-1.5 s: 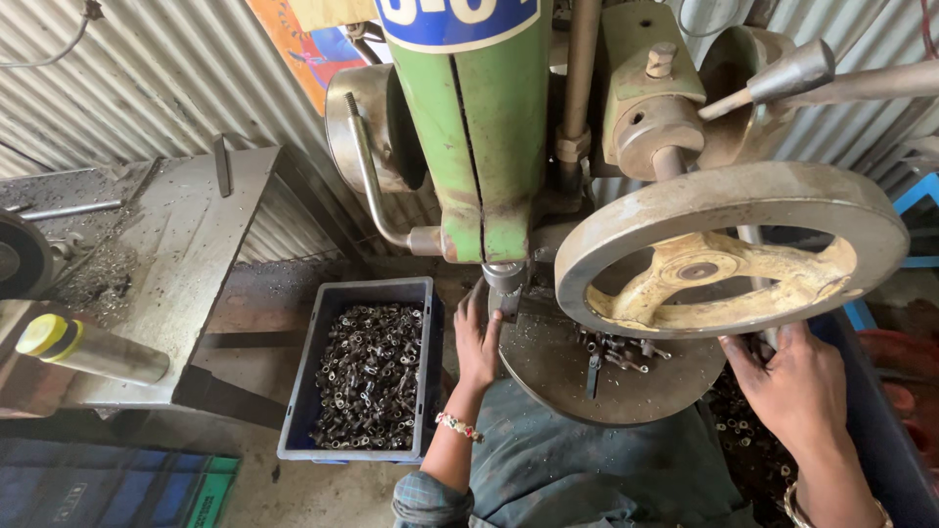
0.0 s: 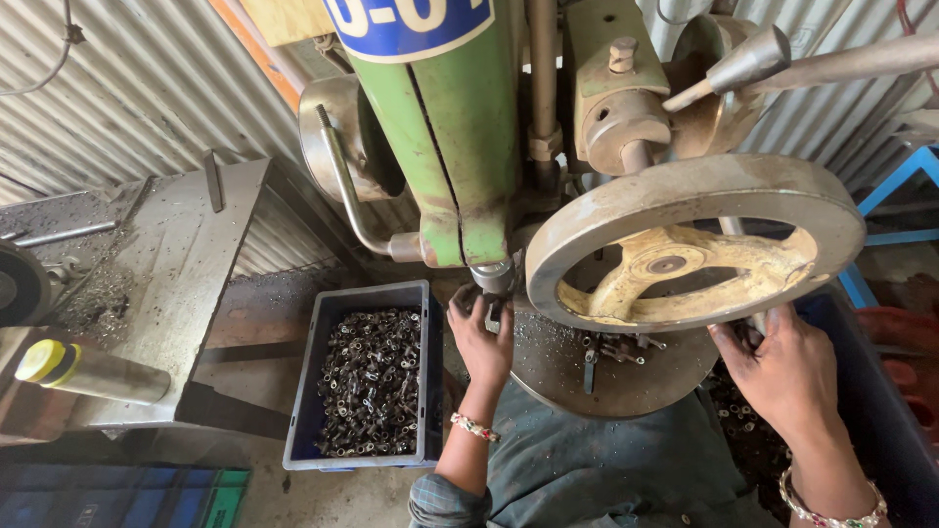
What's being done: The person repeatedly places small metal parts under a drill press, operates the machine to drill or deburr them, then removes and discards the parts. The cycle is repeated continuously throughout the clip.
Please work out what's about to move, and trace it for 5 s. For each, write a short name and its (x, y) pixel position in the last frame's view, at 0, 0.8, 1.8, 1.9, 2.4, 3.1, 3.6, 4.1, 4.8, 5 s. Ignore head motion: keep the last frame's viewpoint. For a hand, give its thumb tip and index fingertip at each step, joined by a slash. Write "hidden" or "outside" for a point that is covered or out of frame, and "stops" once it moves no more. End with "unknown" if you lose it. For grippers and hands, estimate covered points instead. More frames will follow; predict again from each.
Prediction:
small dark metal eyelet part: hidden hidden (491, 294) (499, 291) (501, 285) (510, 289) (499, 276) (492, 284) (515, 296) (485, 289)
steel drill press feed lever: (738, 252) (734, 279) (802, 234) (804, 235) (811, 263) hidden hidden (747, 183) (768, 146) (768, 157)
left hand: (508, 305)/(490, 290) (609, 345)/(602, 324) (486, 299)/(486, 287) (494, 297)/(493, 285) (496, 285)/(498, 274) (509, 284)/(508, 282) (482, 264)/(484, 261) (477, 273)/(477, 290) (503, 284)/(511, 292) (474, 283)/(478, 291)
right hand: (711, 325)/(752, 304) (708, 335)/(749, 309) (754, 296)/(802, 286) (754, 294)/(802, 290) (755, 291)/(796, 286) (676, 101)/(702, 110) (712, 230)/(733, 215) (706, 236)/(718, 226) (721, 243)/(732, 212) (723, 241)/(723, 219)

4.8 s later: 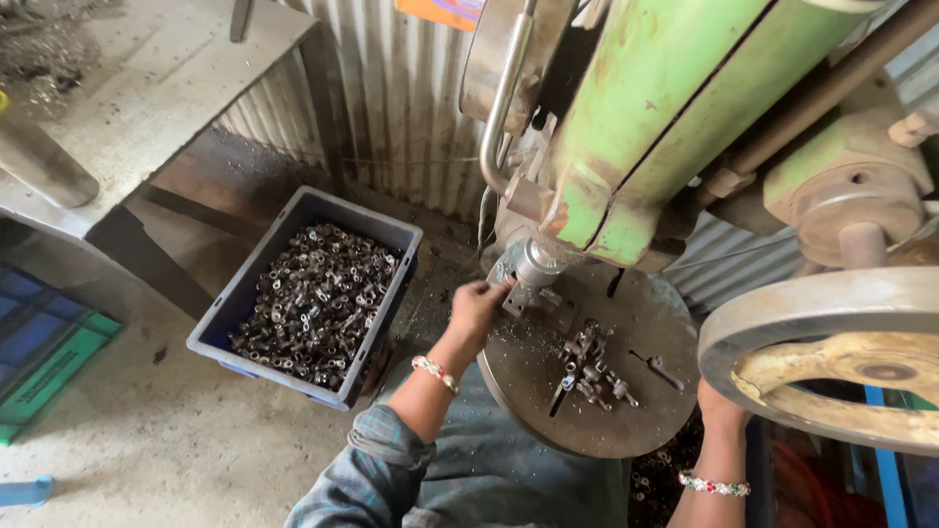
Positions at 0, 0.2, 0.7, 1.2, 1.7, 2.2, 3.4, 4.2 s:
small dark metal eyelet part: (509, 292) (486, 272) (496, 278) (504, 280) (503, 275) (502, 275) (515, 274) (462, 356)
steel drill press feed lever: (800, 279) (800, 289) (805, 284) (802, 286) (794, 305) (793, 307) hidden hidden
left hand: (505, 276)/(506, 286) (480, 260)/(479, 270) (489, 266)/(484, 277) (496, 267)/(490, 278) (499, 264)/(494, 273) (503, 261)/(494, 272) (516, 255)/(508, 273) (459, 329)/(463, 330)
right hand: (712, 339)/(735, 317) (722, 340)/(728, 320) (707, 334)/(713, 348) (704, 332)/(720, 323) (706, 339)/(720, 347) (706, 338)/(723, 346) (721, 257)/(736, 269) (701, 339)/(744, 319)

